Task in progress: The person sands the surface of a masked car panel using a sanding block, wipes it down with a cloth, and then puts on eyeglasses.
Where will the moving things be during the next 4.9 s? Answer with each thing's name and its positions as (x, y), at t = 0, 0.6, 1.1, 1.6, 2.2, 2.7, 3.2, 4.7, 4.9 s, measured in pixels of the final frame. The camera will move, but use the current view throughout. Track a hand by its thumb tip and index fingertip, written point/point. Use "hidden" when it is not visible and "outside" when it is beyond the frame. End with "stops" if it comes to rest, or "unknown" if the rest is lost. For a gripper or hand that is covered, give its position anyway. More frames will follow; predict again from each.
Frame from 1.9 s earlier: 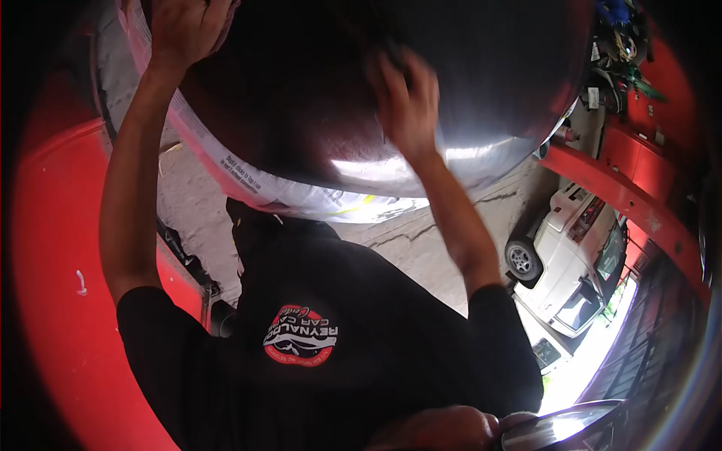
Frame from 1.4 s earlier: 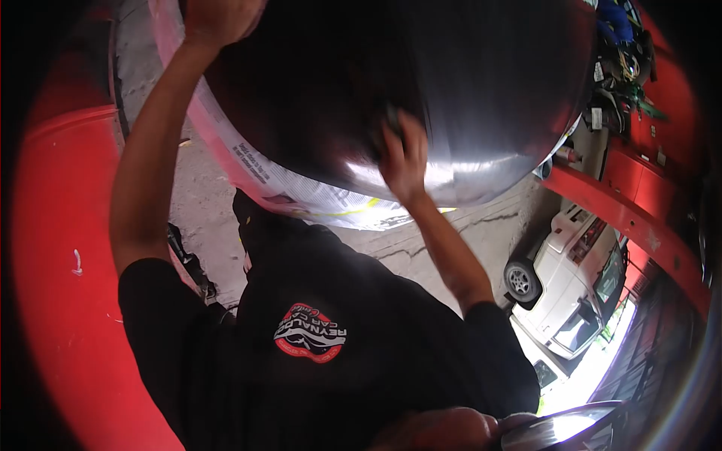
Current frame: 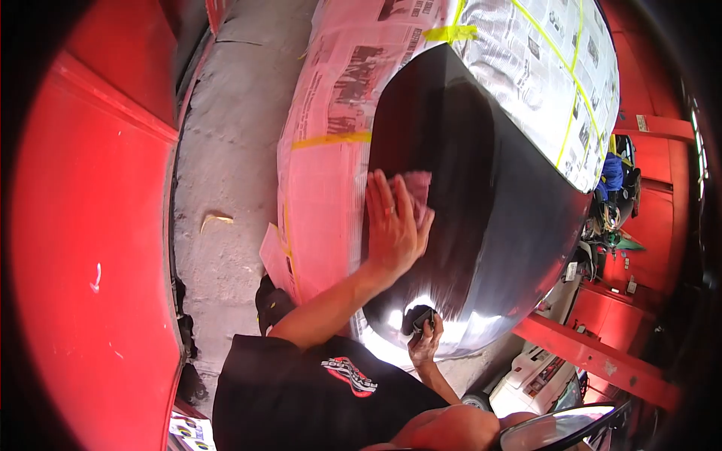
black sanding block: (420, 319) (468, 230) (399, 69) (391, 101) (427, 84) (484, 292) (493, 307) (369, 398) (364, 404)
pink cloth: (415, 192) (416, 239) (414, 239) (417, 238) (417, 242) (436, 73) (422, 96) (472, 340) (463, 344)
left hand: (432, 212)/(397, 176) (420, 261)/(406, 228) (420, 265)/(415, 235) (420, 264)/(420, 235) (420, 266)/(417, 234) (457, 99)/(421, 53) (483, 96)/(481, 67) (463, 357)/(476, 349) (454, 359)/(467, 355)
right hand: (420, 326)/(426, 315) (458, 239)/(463, 219) (391, 83)/(387, 68) (383, 115)/(382, 99) (418, 89)/(424, 74) (475, 292)/(484, 284) (482, 307)/(493, 299) (374, 394)/(373, 396) (368, 399)/(367, 401)

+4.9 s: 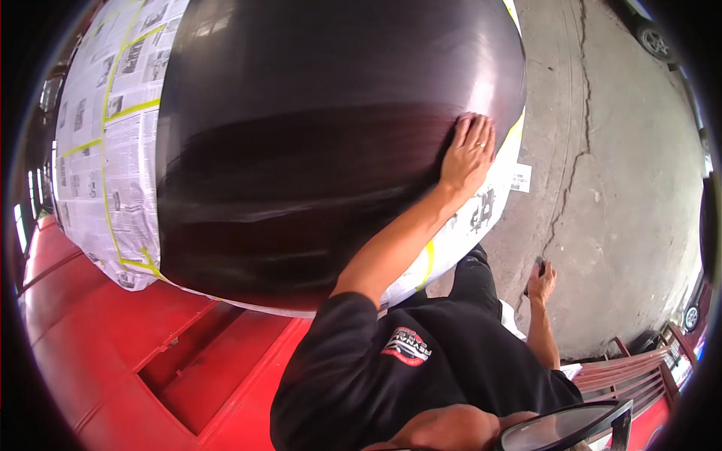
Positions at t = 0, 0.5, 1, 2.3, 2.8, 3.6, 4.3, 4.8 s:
black sanding block: (539, 268) (517, 283) (518, 262) (496, 324) (496, 316) (497, 311) (498, 318) hidden
pink cloth: (469, 121) (164, 163) (469, 62) (240, 260) (240, 260) (240, 260) (245, 256) (326, 203)
left hand: (490, 150)/(490, 121) (165, 152)/(165, 165) (488, 71)/(479, 40) (343, 309)/(332, 304) (373, 321)/(355, 303) (306, 324)/(283, 311) (238, 270)/(212, 258) (356, 223)/(339, 209)
right hand: (535, 261)/(542, 259) (516, 280)/(519, 277) (515, 258)/(518, 254) (495, 317)/(498, 310) (494, 308)/(497, 299) (493, 305)/(496, 295) (497, 312)/(500, 303) (520, 304)/(521, 304)

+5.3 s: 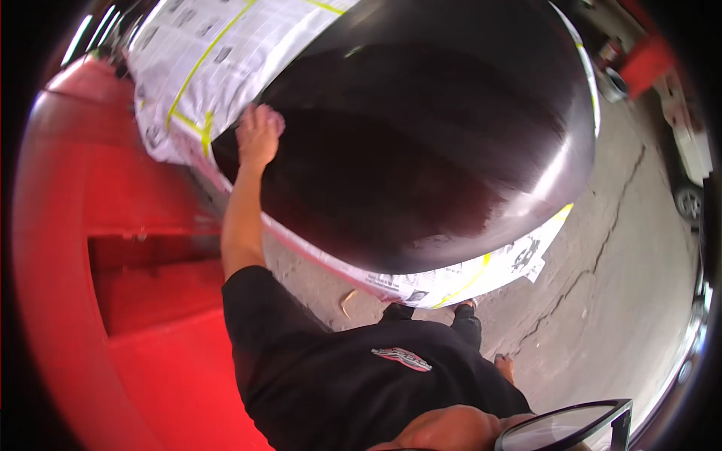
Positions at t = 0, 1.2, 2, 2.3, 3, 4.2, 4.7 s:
black sanding block: hidden (552, 384) (651, 269) (676, 200) (662, 95) (597, 12) outside
pink cloth: (269, 120) (399, 203) (609, 195) (653, 194) (647, 99) (584, 24) outside
left hand: (272, 115)/(264, 104) (455, 217)/(445, 208) (646, 185)/(639, 178) (673, 179)/(668, 176) unknown
right hand: (498, 350)/(500, 354) (559, 373)/(557, 372) (655, 258)/(650, 255) (680, 189)/(673, 187) (656, 80)/(654, 81) (589, 5)/(585, 6) outside

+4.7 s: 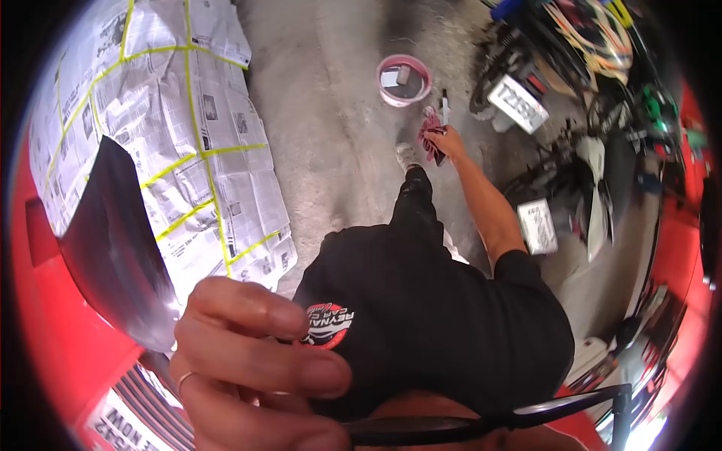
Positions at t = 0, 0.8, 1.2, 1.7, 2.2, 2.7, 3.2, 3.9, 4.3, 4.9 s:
pink cloth: (431, 131) (404, 82) stops
black-framed eyeglasses: (485, 423) (654, 68) (423, 287) (429, 243) (420, 216) (427, 251) (465, 232) (493, 163) (492, 178) hidden

